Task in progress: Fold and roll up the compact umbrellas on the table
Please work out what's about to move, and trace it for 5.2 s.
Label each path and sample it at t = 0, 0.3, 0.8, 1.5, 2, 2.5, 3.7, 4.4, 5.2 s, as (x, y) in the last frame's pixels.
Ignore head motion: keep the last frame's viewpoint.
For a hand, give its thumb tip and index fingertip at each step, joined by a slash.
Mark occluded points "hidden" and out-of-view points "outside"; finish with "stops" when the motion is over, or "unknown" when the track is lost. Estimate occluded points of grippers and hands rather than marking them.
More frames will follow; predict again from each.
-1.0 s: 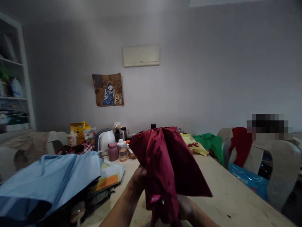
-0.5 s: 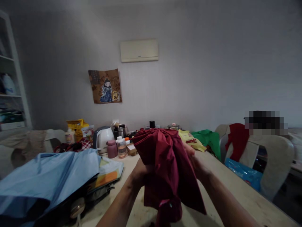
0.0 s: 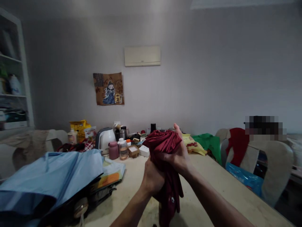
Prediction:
maroon compact umbrella: (166, 169) (170, 171) (171, 168) (176, 167) (167, 157) (175, 152) (168, 152) (163, 165) (167, 165)
left hand: (171, 163)/(168, 153) (172, 182)/(176, 165) (180, 179)/(171, 152) (183, 184)/(174, 159) (172, 173)/(169, 168) (178, 188)/(179, 179) (162, 168)/(157, 152) (158, 176)/(167, 173) (171, 170)/(170, 160)

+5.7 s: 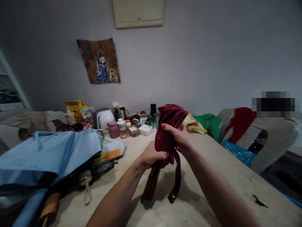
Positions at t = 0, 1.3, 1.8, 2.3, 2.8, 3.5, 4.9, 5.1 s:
maroon compact umbrella: (165, 145) (183, 162) (169, 142) (149, 139) (150, 140) (158, 140) (168, 148) (174, 155)
left hand: (169, 157)/(171, 150) (166, 170)/(170, 160) (165, 161)/(166, 137) (150, 142)/(155, 142) (153, 142)/(153, 141) (165, 150)/(161, 143) (170, 165)/(172, 155) (174, 172)/(176, 160)
right hand: (164, 124)/(168, 119) (160, 137)/(161, 136) (165, 138)/(169, 144) (161, 135)/(163, 139) (171, 137)/(175, 143) (166, 144)/(168, 149) (178, 133)/(193, 116) (178, 131)/(180, 123)

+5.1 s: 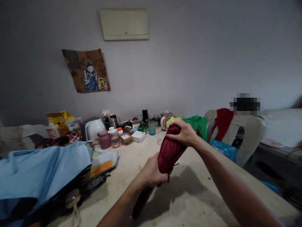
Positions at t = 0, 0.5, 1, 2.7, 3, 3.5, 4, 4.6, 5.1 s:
maroon compact umbrella: (167, 159) (165, 156) (164, 158) (156, 152) stops
left hand: (167, 176)/(168, 163) (167, 174)/(169, 162) (169, 174)/(169, 161) (150, 149)/(160, 157) (150, 149)/(160, 157) (151, 148)/(160, 156) (149, 148)/(156, 153) (152, 149)/(159, 156) (145, 148)/(161, 160)
right hand: (168, 135)/(169, 127) (180, 129)/(178, 133) (164, 126)/(168, 121) (164, 150)/(164, 153) (166, 148)/(166, 149) (164, 152)/(162, 155) (156, 159)/(160, 148) (163, 155)/(160, 157) (174, 139)/(178, 131)

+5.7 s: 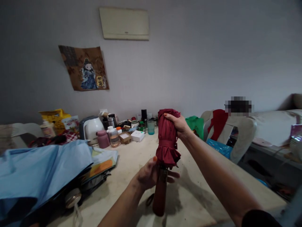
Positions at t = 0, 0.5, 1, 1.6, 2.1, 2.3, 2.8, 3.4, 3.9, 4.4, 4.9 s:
maroon compact umbrella: (167, 150) (162, 147) (160, 145) (157, 144) (155, 144) (155, 145) (151, 151) (153, 144) (184, 142) (193, 147) (201, 153)
left hand: (158, 156)/(170, 157) (167, 164)/(165, 158) (161, 153)/(159, 154) (159, 149)/(157, 153) (150, 149)/(147, 152) (163, 158)/(149, 142) (164, 164)/(163, 160) (166, 168)/(164, 167) (169, 170)/(168, 165) (169, 172)/(169, 168) (144, 170)/(144, 163)
right hand: (164, 114)/(165, 114) (165, 122)/(167, 117) (163, 129)/(165, 127) (159, 133)/(163, 130) (161, 133)/(163, 129) (158, 133)/(162, 128) (157, 139)/(152, 135) (152, 143)/(153, 140) (183, 145)/(179, 142) unknown

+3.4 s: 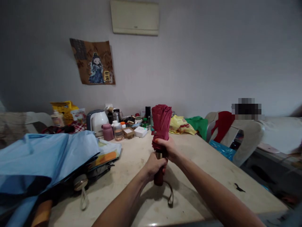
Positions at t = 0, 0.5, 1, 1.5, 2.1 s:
maroon compact umbrella: (160, 137) (188, 140) (196, 145) (205, 151) (205, 151)
left hand: (168, 164)/(166, 163) (170, 166)/(170, 162) (171, 168)/(170, 164) (147, 163)/(147, 157) (28, 211)/(22, 219)
right hand: (155, 139)/(157, 136) (185, 144)/(182, 140) unknown

